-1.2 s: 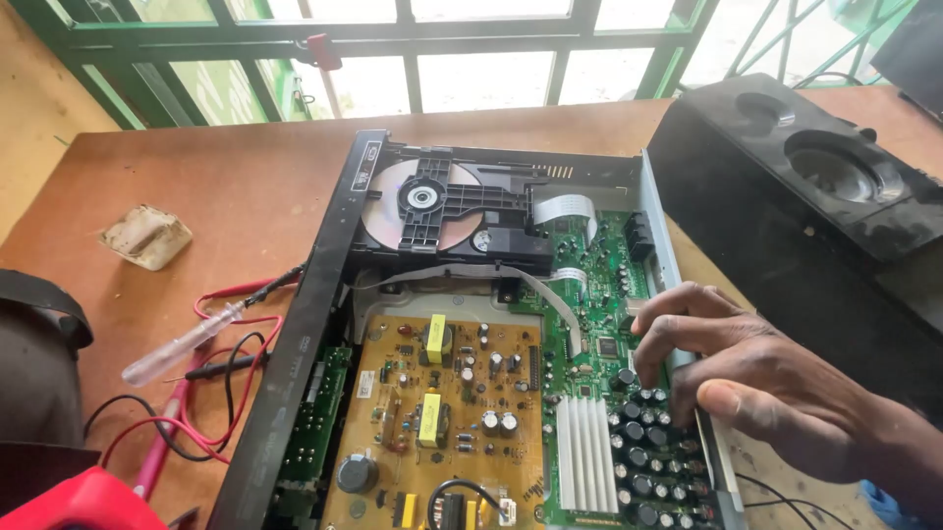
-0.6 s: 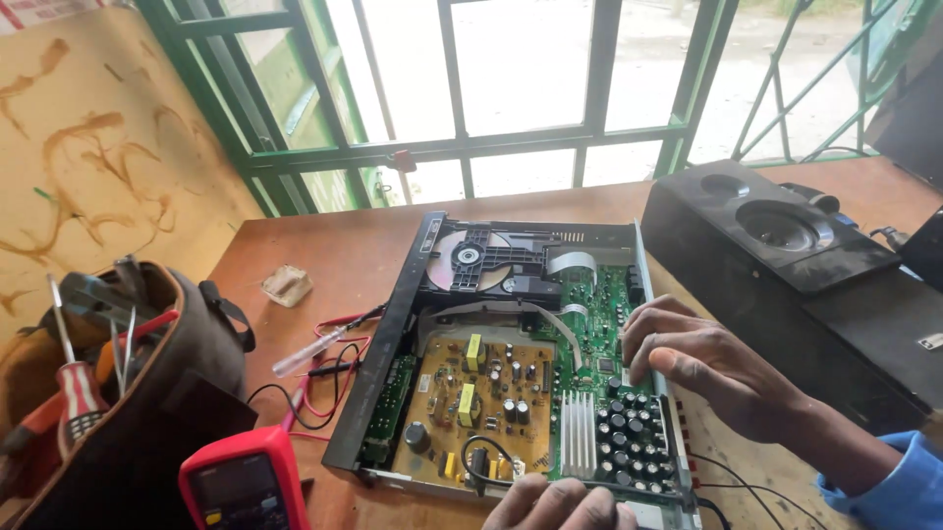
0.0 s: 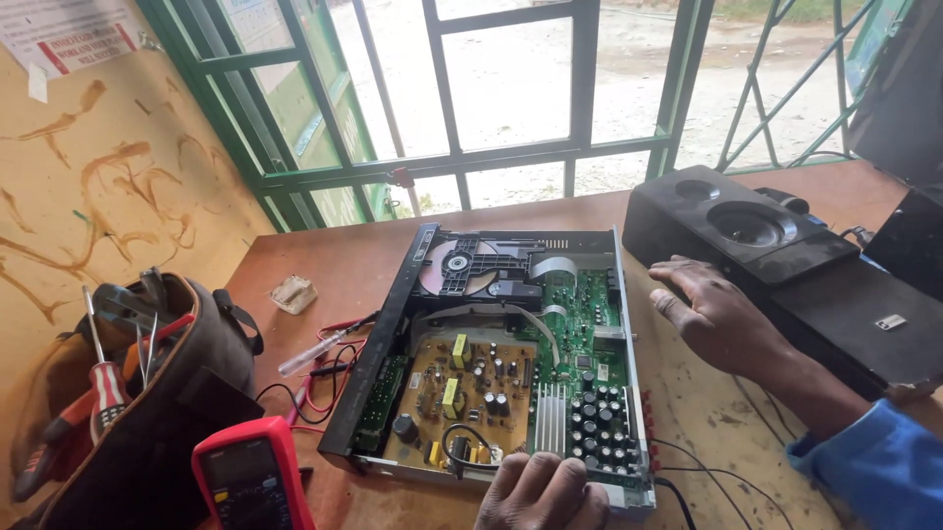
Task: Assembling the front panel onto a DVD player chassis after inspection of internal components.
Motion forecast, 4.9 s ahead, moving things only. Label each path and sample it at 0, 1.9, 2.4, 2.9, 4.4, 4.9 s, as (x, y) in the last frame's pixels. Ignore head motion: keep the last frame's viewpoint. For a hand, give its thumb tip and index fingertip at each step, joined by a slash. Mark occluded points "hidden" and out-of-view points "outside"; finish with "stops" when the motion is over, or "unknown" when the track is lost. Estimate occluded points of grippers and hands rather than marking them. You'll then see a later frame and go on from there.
open black DVD player: (498, 353) (530, 347) (542, 349) (560, 349) (520, 358) (406, 344)
right hand: (657, 292)/(650, 272) (626, 293)/(608, 275) (621, 295)/(602, 284) (635, 284)/(612, 270) outside/(646, 443) (509, 470)/(540, 328)

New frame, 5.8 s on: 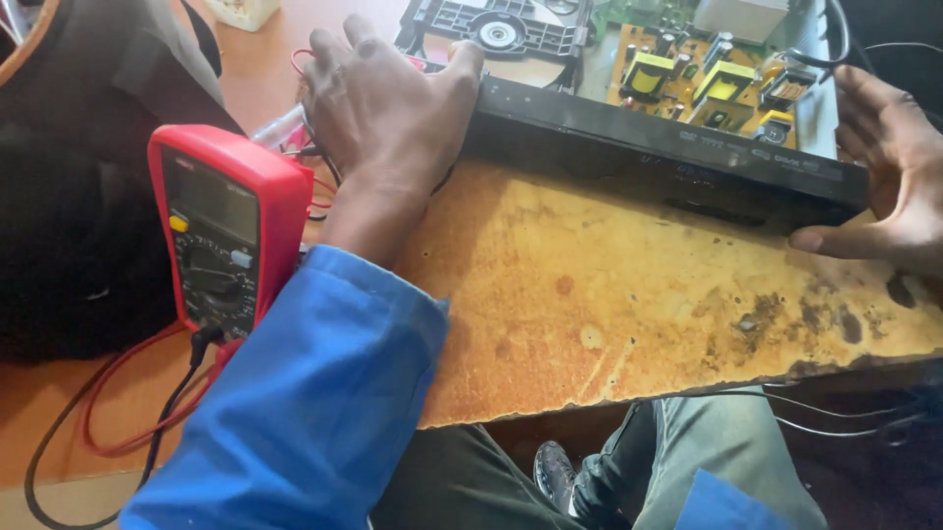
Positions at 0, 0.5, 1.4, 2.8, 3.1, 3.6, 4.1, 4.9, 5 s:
open black DVD player: (634, 62) (639, 42) (630, 68) (619, 71) (619, 69) (619, 67) (641, 60) (646, 54) (647, 53)
left hand: (466, 42)/(368, 32) (484, 35)/(375, 28) (504, 29)/(391, 31) (489, 37)/(383, 45) (488, 38)/(384, 43) (488, 36)/(385, 37) (522, 119)/(398, 46) (521, 161)/(396, 47) (523, 161)/(395, 48)
right hand: (800, 244)/(841, 64) (801, 245)/(874, 82) (579, 260)/(610, 164) (553, 288)/(623, 176) (599, 277)/(653, 181) (805, 245)/(916, 166) (803, 231)/(875, 156) (803, 233)/(867, 161) (805, 232)/(868, 161)

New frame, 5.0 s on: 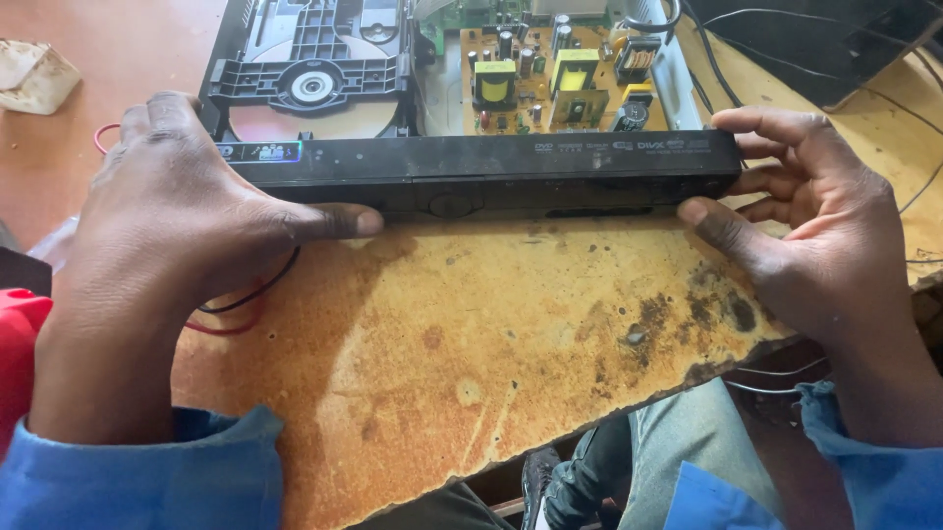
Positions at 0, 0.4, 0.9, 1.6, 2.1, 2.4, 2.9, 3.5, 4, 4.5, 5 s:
left hand: (379, 222)/(194, 139) (380, 221)/(194, 137) (379, 222)/(192, 138) (378, 220)/(200, 138) (379, 224)/(203, 136) (377, 224)/(205, 137) (377, 222)/(214, 134) (376, 223)/(218, 131) (376, 220)/(211, 131) stops

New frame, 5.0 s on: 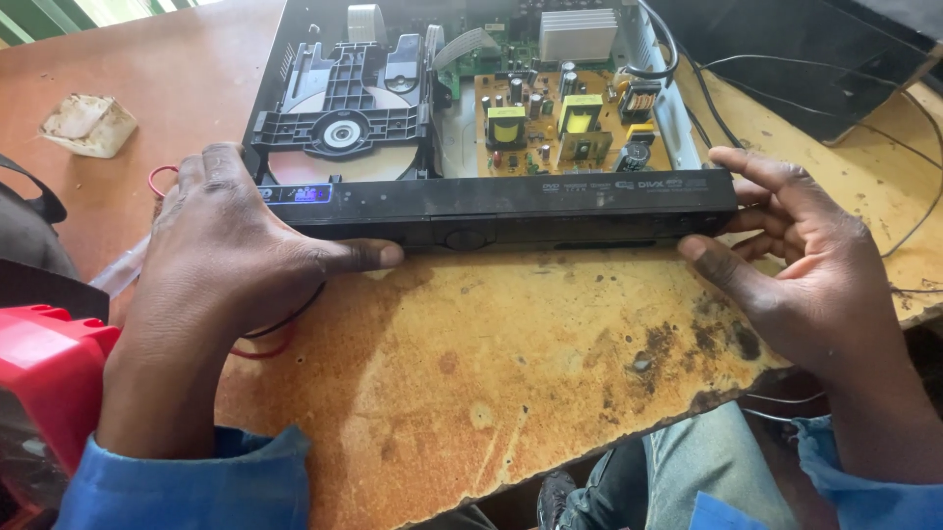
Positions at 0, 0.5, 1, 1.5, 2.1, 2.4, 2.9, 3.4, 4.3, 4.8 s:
open black DVD player: (482, 115) (481, 114) (480, 107) (481, 107) (481, 103) (488, 105) (503, 107) stops
left hand: (398, 255)/(249, 172) (394, 254)/(263, 176) (396, 258)/(258, 188) (400, 258)/(261, 180) (402, 256)/(258, 186) (404, 260)/(270, 189) (414, 264)/(270, 147) (408, 270)/(278, 167) (343, 281)/(283, 186) (352, 281)/(281, 196)
right hand: (687, 253)/(713, 154) (686, 252)/(714, 157) (689, 254)/(711, 157) (686, 257)/(708, 160) (665, 261)/(688, 144) (680, 268)/(692, 146) (709, 275)/(716, 145) (695, 262)/(727, 149) (711, 262)/(744, 166) (711, 262)/(755, 189)

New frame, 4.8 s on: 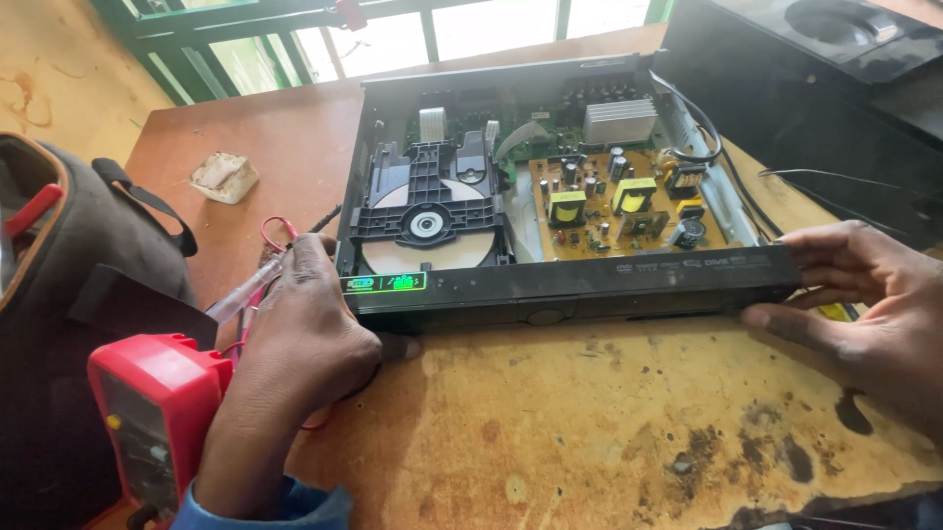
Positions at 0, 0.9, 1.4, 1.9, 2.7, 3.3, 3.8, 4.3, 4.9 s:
left hand: (407, 348)/(343, 273) (439, 341)/(336, 249) (445, 335)/(337, 244) (442, 336)/(361, 226) (442, 333)/(351, 235) (426, 347)/(357, 236) (414, 346)/(350, 227) (433, 348)/(360, 226) (438, 346)/(390, 227)
right hand: (746, 320)/(779, 250) (743, 322)/(763, 264) stops

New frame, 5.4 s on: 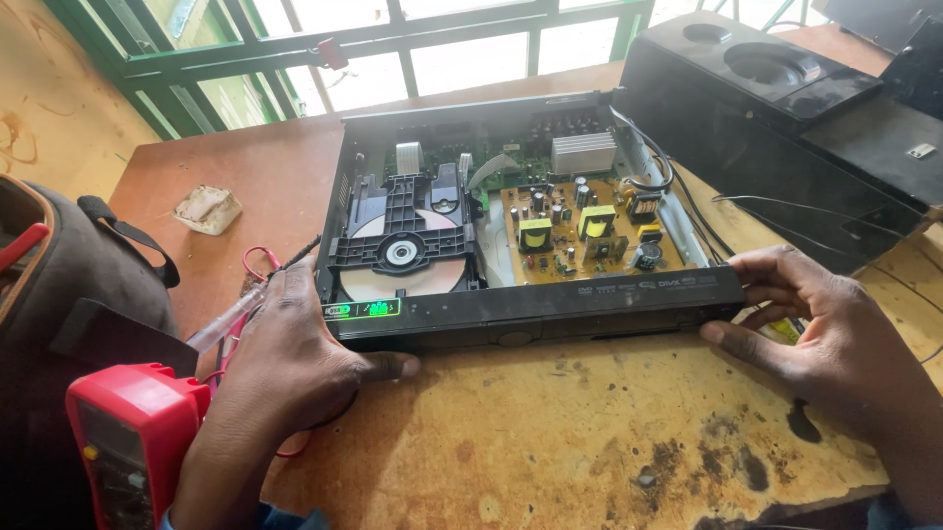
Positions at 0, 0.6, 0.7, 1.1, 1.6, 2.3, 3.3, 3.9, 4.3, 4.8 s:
left hand: (416, 367)/(364, 244) (414, 366)/(363, 254) (415, 366)/(364, 255) (412, 365)/(376, 265) (414, 366)/(350, 253) (413, 367)/(355, 239) (414, 368)/(347, 244) (413, 368)/(345, 237) (413, 367)/(349, 247) (413, 367)/(349, 235)

